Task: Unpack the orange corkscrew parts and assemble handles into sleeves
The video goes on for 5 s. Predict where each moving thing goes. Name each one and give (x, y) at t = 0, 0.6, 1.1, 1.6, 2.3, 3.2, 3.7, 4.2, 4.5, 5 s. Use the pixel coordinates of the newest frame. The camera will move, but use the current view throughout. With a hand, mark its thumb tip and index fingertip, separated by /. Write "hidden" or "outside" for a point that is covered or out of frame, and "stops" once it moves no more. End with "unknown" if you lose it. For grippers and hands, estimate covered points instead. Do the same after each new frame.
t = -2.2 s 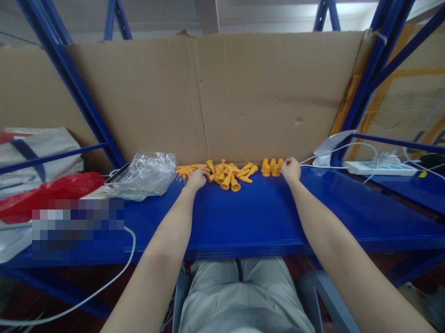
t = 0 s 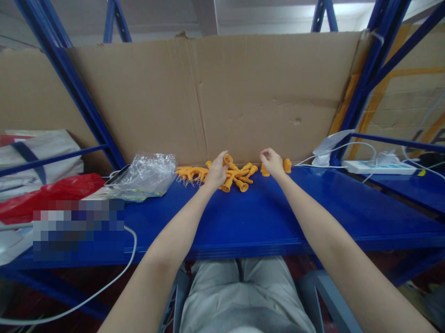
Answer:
orange corkscrew sleeve: (228, 160) (242, 162) (245, 163) (240, 168) (240, 165) (253, 157) (286, 168) (282, 172) stops
orange corkscrew handle with metal spiral: (224, 164) (230, 163) (231, 166) (230, 168) (231, 167) (229, 169) (215, 166) (204, 157) (202, 159) (202, 165)
left hand: (225, 164)/(229, 151) (227, 166)/(231, 164) (231, 170)/(231, 172) (231, 172)/(231, 175) (237, 169)/(234, 174) (232, 168)/(229, 174) (219, 167)/(219, 169) (210, 164)/(213, 160) (208, 172)/(208, 162) (209, 176)/(205, 169)
right hand: (260, 154)/(260, 155) (240, 163)/(243, 164) (241, 169)/(243, 165) (238, 172)/(234, 168) (242, 164)/(237, 165) (256, 157)/(251, 155) (283, 164)/(286, 163) (280, 171)/(282, 170) (280, 167)/(282, 166) (283, 165)/(284, 165)

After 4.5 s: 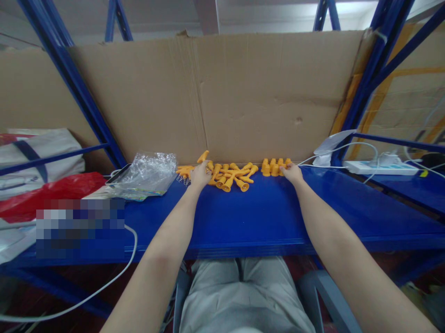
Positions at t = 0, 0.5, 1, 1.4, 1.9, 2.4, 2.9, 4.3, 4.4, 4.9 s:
orange corkscrew handle with metal spiral: (202, 158) (203, 164) (204, 167) (199, 166) (195, 167) (194, 166) (194, 166) hidden hidden hidden
left hand: (209, 171)/(209, 162) (209, 176)/(206, 168) (205, 175)/(206, 172) (206, 175)/(203, 169) (203, 174)/(196, 168) (210, 172)/(210, 173) (213, 179)/(212, 176) (235, 168)/(235, 169) (238, 168)/(236, 169) (233, 173)/(234, 172)
right hand: (280, 167)/(283, 166) (284, 165)/(285, 165) (286, 163)/(285, 163) (286, 163)/(285, 163) (287, 163)/(284, 164) (286, 162)/(283, 163) (282, 159)/(279, 159) (244, 164)/(238, 165) (244, 164)/(238, 166) (239, 172)/(236, 169)

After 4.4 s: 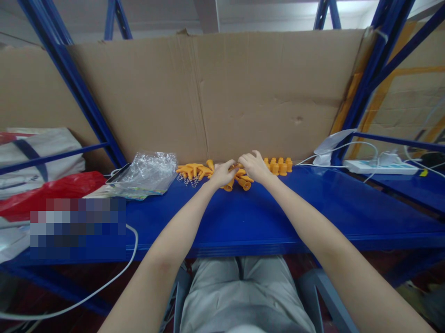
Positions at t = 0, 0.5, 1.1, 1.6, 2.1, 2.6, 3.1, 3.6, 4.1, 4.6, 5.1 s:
orange corkscrew sleeve: (238, 166) (238, 169) (239, 167) (238, 166) (250, 159) (293, 167) stops
orange corkscrew handle with metal spiral: (230, 168) (230, 170) (231, 167) (230, 168) (227, 170) (207, 164) (204, 159) (202, 164) stops
left hand: (238, 167)/(236, 168) (234, 172)/(234, 172) (241, 170)/(235, 173) (239, 172)/(232, 175) (237, 164)/(232, 170) (209, 163)/(210, 162) (204, 166)/(208, 161) (205, 174)/(205, 171) (208, 172)/(210, 171) (215, 178)/(218, 173) (216, 178)/(215, 176)
right hand: (244, 163)/(238, 165) (240, 172)/(236, 168) (242, 165)/(237, 167) (240, 170)/(234, 169) (251, 159)/(245, 159) (293, 164)/(295, 162) (290, 166)/(290, 165) (293, 164)/(292, 166) (297, 163)/(295, 164) (297, 155)/(296, 156) (266, 143)/(264, 146)

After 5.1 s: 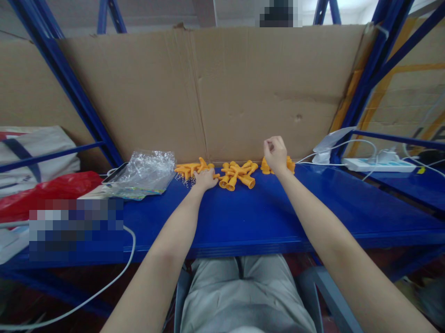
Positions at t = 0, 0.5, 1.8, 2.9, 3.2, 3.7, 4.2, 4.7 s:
orange corkscrew sleeve: hidden (219, 156) (243, 161) (239, 163) (239, 163) (239, 165) (239, 163) (260, 156)
orange corkscrew handle with metal spiral: hidden (210, 162) (235, 163) (231, 165) (231, 165) (231, 166) (231, 165) (210, 156)
left hand: (215, 177)/(214, 175) (209, 163)/(214, 161) (236, 168)/(239, 162) (235, 165)/(234, 167) (240, 165)/(233, 169) (233, 170)/(231, 170) (240, 165)/(235, 171) (214, 164)/(219, 163)
right hand: (265, 142)/(263, 145) (261, 147)/(258, 148) (246, 163)/(241, 162) (241, 162)/(235, 161) (241, 162)/(235, 161) (240, 168)/(236, 166) (243, 160)/(238, 161) (260, 157)/(258, 154)

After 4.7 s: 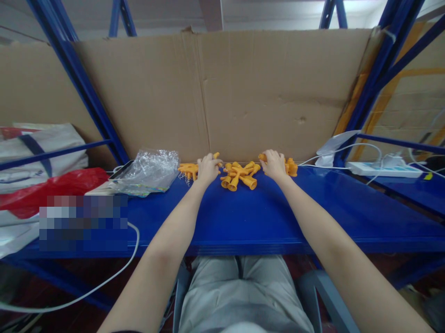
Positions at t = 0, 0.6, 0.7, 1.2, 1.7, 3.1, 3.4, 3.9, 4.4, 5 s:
orange corkscrew sleeve: (263, 157) (270, 163) (268, 166) (267, 172) (267, 173) hidden hidden hidden hidden hidden
orange corkscrew handle with metal spiral: (213, 156) (204, 165) stops
left hand: (217, 164)/(222, 163) (207, 173)/(209, 168) (207, 173)/(208, 168) (209, 172)/(209, 170) (210, 173)/(208, 169) (234, 169)/(241, 167) (231, 167)/(236, 166) (235, 169)/(232, 169) (237, 165)/(230, 174) (237, 167)/(229, 175)
right hand: (263, 159)/(261, 156) (267, 165)/(269, 164) (266, 167)/(268, 167) (266, 170)/(266, 169) (265, 169)/(267, 164) (236, 169)/(242, 172) (233, 169)/(239, 175) (241, 168)/(239, 165) (242, 162)/(238, 164) (241, 166)/(239, 166)

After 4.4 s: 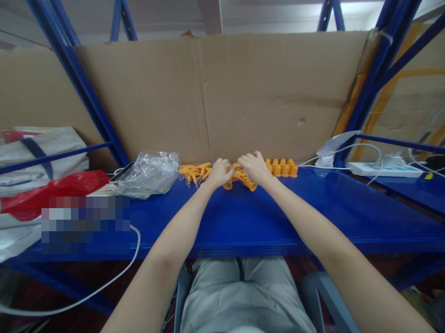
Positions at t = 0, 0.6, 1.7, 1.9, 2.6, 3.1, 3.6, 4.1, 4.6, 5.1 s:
orange corkscrew sleeve: (238, 166) (239, 166) (239, 165) (245, 163) (282, 164) (275, 170) (275, 173) (275, 173) (274, 174) hidden
orange corkscrew handle with metal spiral: (229, 168) (230, 169) (228, 169) (227, 170) (220, 167) (213, 160) (206, 166) stops
left hand: (237, 167)/(230, 175) (237, 168)/(229, 176) (238, 166)/(229, 175) (238, 166)/(229, 176) (222, 169)/(223, 170) (220, 169)/(222, 168) (216, 172)/(217, 168) (217, 179)/(213, 168) (211, 175)/(211, 167) (213, 174)/(211, 168)
right hand: (242, 164)/(238, 165) (241, 168)/(239, 167) (239, 167)/(236, 167) (247, 163)/(242, 163) (279, 163)/(281, 164) (274, 168)/(272, 170) (272, 168)/(270, 169) (272, 166)/(272, 167) (272, 162)/(273, 163) (246, 166)/(244, 167)

